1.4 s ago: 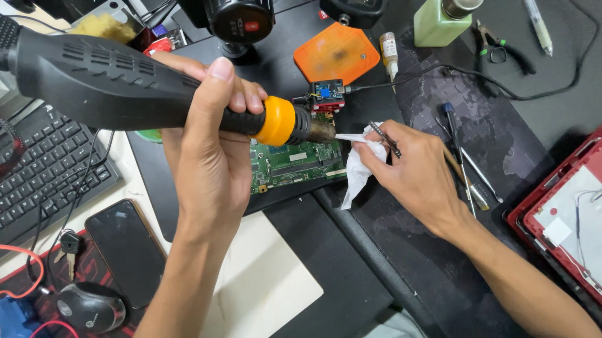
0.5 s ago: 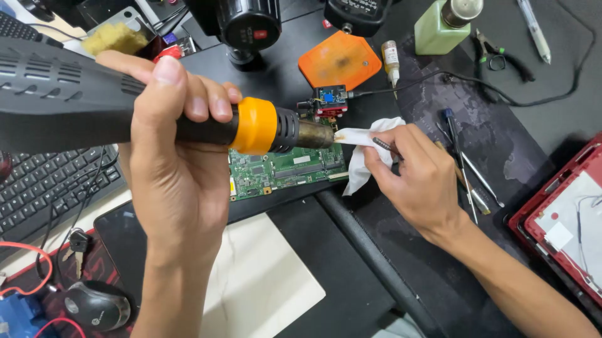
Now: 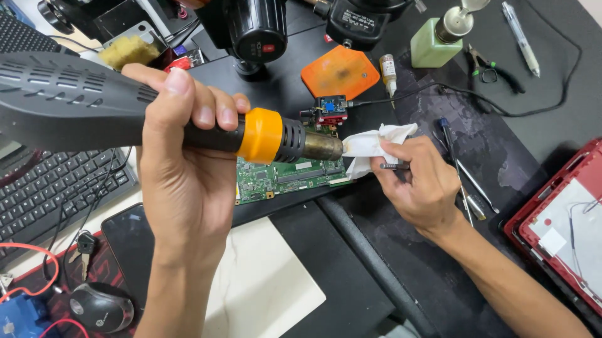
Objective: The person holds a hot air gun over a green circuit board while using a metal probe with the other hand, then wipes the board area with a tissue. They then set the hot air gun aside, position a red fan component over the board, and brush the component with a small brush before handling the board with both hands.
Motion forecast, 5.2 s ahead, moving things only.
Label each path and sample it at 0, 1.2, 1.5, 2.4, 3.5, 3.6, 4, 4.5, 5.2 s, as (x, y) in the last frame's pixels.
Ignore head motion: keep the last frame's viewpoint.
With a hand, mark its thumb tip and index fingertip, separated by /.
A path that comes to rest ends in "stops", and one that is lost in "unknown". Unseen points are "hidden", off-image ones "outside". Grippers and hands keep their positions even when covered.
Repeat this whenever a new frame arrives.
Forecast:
black hot air gun with orange collar: (127, 115) (129, 115) (127, 113) (124, 115) (125, 117) (124, 116) (125, 117) (119, 118) outside
white tissue: (371, 146) (372, 145) (372, 144) (365, 187) (364, 188) (364, 188) (364, 189) (362, 189) (328, 128)
metal tweezers: (395, 166) (399, 163) (408, 161) (393, 171) (391, 169) (391, 169) (392, 170) (391, 169) (366, 153)
left hand: (175, 82)/(180, 105) (178, 85)/(180, 103) (174, 83)/(179, 103) (173, 90)/(180, 103) (179, 94)/(174, 108) (178, 94)/(173, 110) (178, 93)/(174, 107) (170, 94)/(180, 126) outside
right hand: (377, 152)/(390, 143) (379, 151)/(393, 143) (379, 146)/(394, 143) (367, 161)/(368, 172) (365, 162)/(368, 172) (365, 163)/(366, 171) (364, 164)/(365, 172) (363, 162)/(365, 169) (339, 144)/(347, 120)

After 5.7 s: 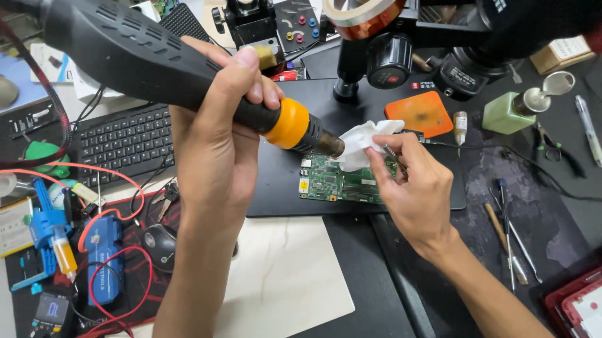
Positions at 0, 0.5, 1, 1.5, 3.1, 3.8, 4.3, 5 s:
black hot air gun with orange collar: (183, 80) (191, 77) (194, 78) (197, 77) (188, 73) (189, 78) (251, 101) (252, 66)
white tissue: (362, 142) (364, 141) (363, 142) (363, 142) (366, 142) (397, 155) (480, 200) (477, 202)
metal tweezers: (396, 160) (400, 158) (400, 158) (401, 158) (402, 157) (440, 161) (507, 170) (485, 197)
left hand: (245, 63)/(233, 81) (246, 61)/(232, 74) (251, 63)/(235, 75) (253, 61)/(237, 76) (243, 60)/(231, 71) (244, 63)/(229, 75) (309, 84)/(290, 97) (182, 44)/(260, 52)
right hand: (370, 151)/(380, 139) (374, 148)/(385, 140) (375, 148)/(386, 140) (377, 148)/(388, 142) (377, 146)/(392, 142) (415, 153)/(425, 145) (501, 182)/(527, 162) (494, 207)/(499, 188)

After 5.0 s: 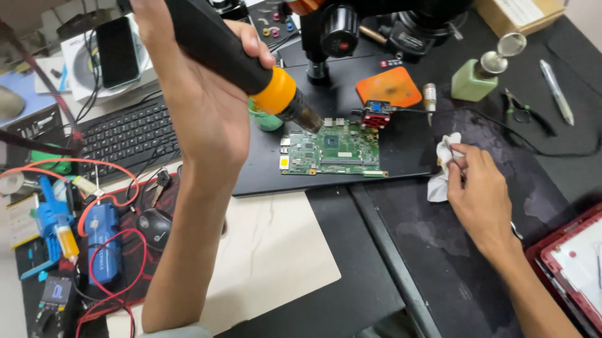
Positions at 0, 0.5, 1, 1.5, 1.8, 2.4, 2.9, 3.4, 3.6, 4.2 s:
black hot air gun with orange collar: (202, 36) (142, 8) outside hidden hidden hidden hidden outside stops
metal tweezers: (461, 169) (448, 167) stops
small red fan module: (376, 114) (376, 114) (376, 114) (376, 114) (376, 114) (376, 114) (376, 114) (376, 114) (366, 107) (370, 118)
left hand: (142, 13)/(209, 26) outside outside (170, 49)/(166, 46) (167, 62)/(161, 59) outside (302, 77)/(280, 37) (336, 117)/(330, 92) (341, 113)/(339, 92) (344, 116)/(350, 104)
right hand: (451, 166)/(454, 148) (341, 193)/(338, 168) (301, 204)/(293, 184) (298, 191)/(287, 172) (301, 187)/(294, 171) (389, 103)/(385, 91) (381, 114)/(385, 80) (375, 116)/(379, 90) (372, 122)/(382, 89) (383, 110)/(385, 95)

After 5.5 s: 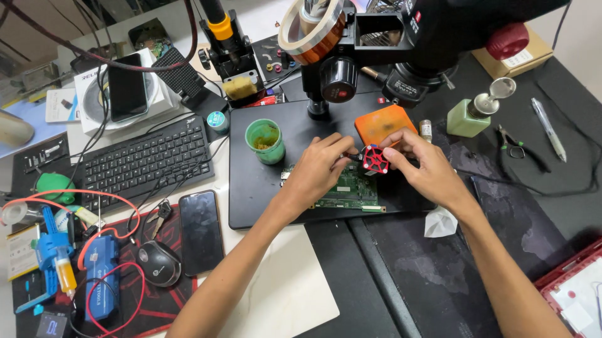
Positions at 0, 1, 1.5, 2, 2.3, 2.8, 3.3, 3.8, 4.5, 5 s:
small wooden-handled brush: hidden hidden hidden (481, 203) (498, 180) (542, 69) (531, 71) (520, 77) (517, 82) (516, 81)
left hand: (349, 161)/(350, 152) (382, 180)/(389, 143) (380, 167)/(382, 136) (377, 176)/(375, 142) stops
right hand: (386, 152)/(385, 149) (399, 155)/(402, 146) (463, 192)/(470, 188) (476, 206)/(483, 194) (497, 178)/(501, 172) (537, 83)/(548, 68) (526, 82)/(530, 71) (532, 80)/(525, 77) (527, 83)/(523, 82) (520, 81)/(521, 77)

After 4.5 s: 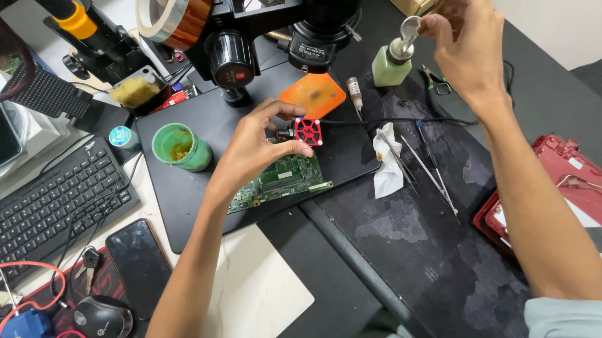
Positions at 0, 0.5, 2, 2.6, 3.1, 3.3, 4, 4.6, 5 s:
small red fan module: (308, 132) (307, 133) (302, 126) (302, 127) (302, 129) (302, 131) (301, 134) (299, 136) (292, 134)
small wooden-handled brush: (429, 14) (427, 14) (323, 96) (323, 96) (325, 98) (324, 101) (325, 105) (323, 109) (351, 140)
left hand: (312, 151)/(302, 114) (312, 153)/(302, 115) (305, 144)/(294, 109) (305, 144)/(294, 109) (307, 146)/(293, 111) (306, 150)/(293, 111) (307, 155)/(297, 117) (304, 155)/(295, 122) (299, 154)/(287, 118)
right hand: (439, 14)/(436, 13) (432, 13)/(432, 8) (312, 148)/(317, 115) (313, 147)/(317, 116) (313, 149)/(317, 115) (312, 151)/(317, 118) (312, 164)/(316, 120) (312, 161)/(314, 122) (328, 184)/(326, 129)

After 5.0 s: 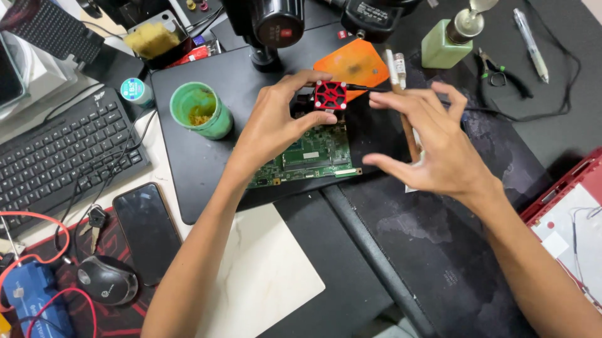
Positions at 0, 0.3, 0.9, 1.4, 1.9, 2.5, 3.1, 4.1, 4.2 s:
small wooden-handled brush: (404, 113) (416, 135) (382, 110) (385, 109) (387, 109) (387, 111) (386, 115) (392, 113) (394, 107)
left hand: (335, 120)/(327, 76) (343, 123)/(329, 88) (339, 109)/(325, 80) (338, 112)/(325, 86) (340, 113)/(326, 91) (339, 112)/(325, 87) (337, 111)/(323, 87) (339, 114)/(325, 89) (340, 115)/(324, 90)
right hand: (365, 160)/(377, 94) (396, 138)/(380, 130) (369, 114)/(366, 106) (369, 114)/(364, 108) (369, 118)/(365, 114) (371, 116)/(365, 112) (377, 117)/(372, 113) (382, 116)/(374, 113) (383, 113)/(375, 109)

